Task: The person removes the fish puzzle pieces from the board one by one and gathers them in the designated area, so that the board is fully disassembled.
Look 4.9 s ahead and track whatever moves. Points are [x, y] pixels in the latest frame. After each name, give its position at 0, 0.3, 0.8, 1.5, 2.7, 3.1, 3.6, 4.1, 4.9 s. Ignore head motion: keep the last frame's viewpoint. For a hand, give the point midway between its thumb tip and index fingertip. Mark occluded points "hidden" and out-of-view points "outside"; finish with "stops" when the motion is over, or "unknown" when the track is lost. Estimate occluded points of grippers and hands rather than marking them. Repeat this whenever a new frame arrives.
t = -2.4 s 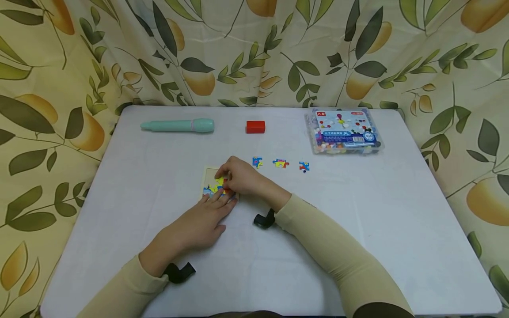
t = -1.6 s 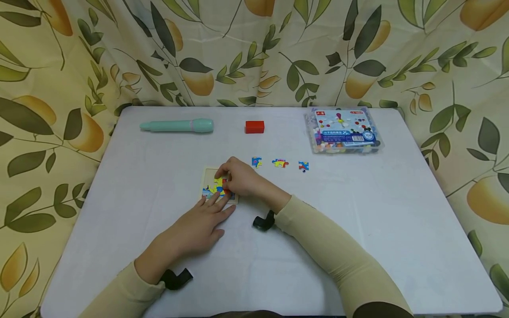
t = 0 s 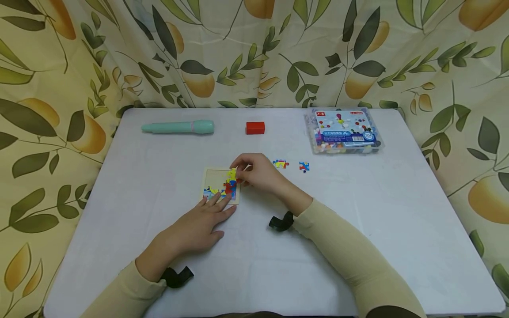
yellow fish-body puzzle piece with blue fin: [232, 176] [250, 175] [271, 177] [279, 181] hidden hidden [280, 180] stops
right hand: [243, 172] [260, 170] [281, 173] [291, 177] [266, 177] [246, 182] [235, 185] [236, 188] [237, 181]

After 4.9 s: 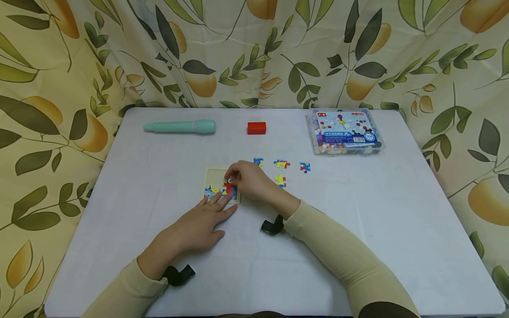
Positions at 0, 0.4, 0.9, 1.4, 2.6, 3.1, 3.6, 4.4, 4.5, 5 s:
red and blue fish-tail puzzle piece: [230, 185] [230, 185] [234, 182] [253, 178] [298, 180] [306, 185] stops
right hand: [238, 181] [237, 182] [243, 178] [261, 175] [306, 178] [315, 183] [313, 181] [313, 180] [313, 178] [307, 173]

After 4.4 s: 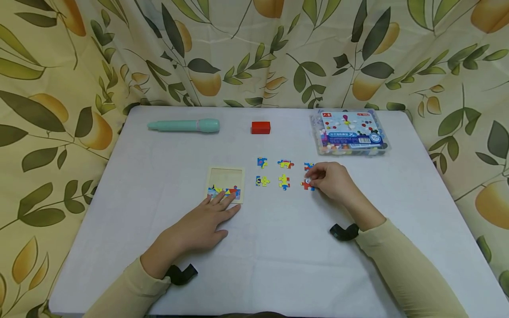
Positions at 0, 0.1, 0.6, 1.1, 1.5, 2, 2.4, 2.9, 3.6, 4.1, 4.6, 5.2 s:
right hand: [317, 180] [317, 179] [311, 174] [296, 172] [283, 173] [256, 177] [233, 186] [225, 188] [223, 193] stops

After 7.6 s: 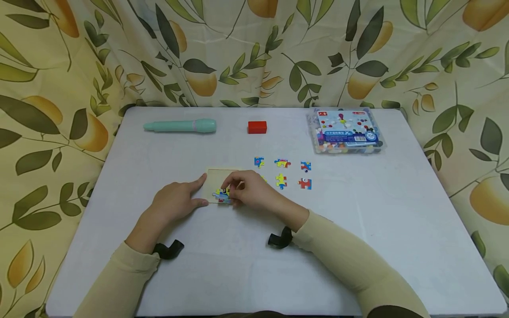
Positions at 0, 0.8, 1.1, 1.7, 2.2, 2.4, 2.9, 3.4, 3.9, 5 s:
light blue corner puzzle piece with yellow patch: [222, 195] [258, 199] stops
right hand: [236, 192] [270, 195] [270, 196] [269, 193] [258, 184] [246, 185] [228, 187] [228, 192] stops

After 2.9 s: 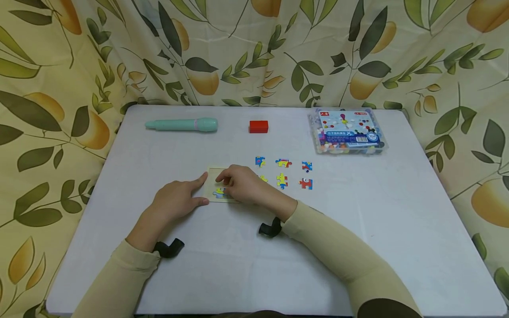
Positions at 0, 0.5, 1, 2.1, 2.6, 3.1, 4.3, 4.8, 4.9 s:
yellow and light blue edge puzzle piece: [220, 192] [220, 192] [219, 192] [219, 194] [223, 194] [247, 193] [281, 201] stops
right hand: [229, 186] [229, 191] [229, 193] [229, 192] [233, 190] [255, 190] [291, 200] stops

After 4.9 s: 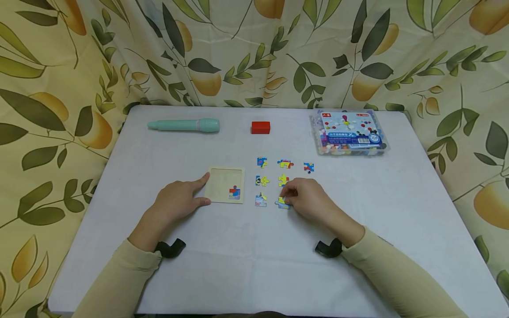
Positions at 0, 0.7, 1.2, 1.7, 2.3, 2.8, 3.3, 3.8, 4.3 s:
right hand: [292, 200] [290, 193] [272, 189] [250, 190] [241, 196] [242, 196] [243, 194] [242, 193] [244, 188]

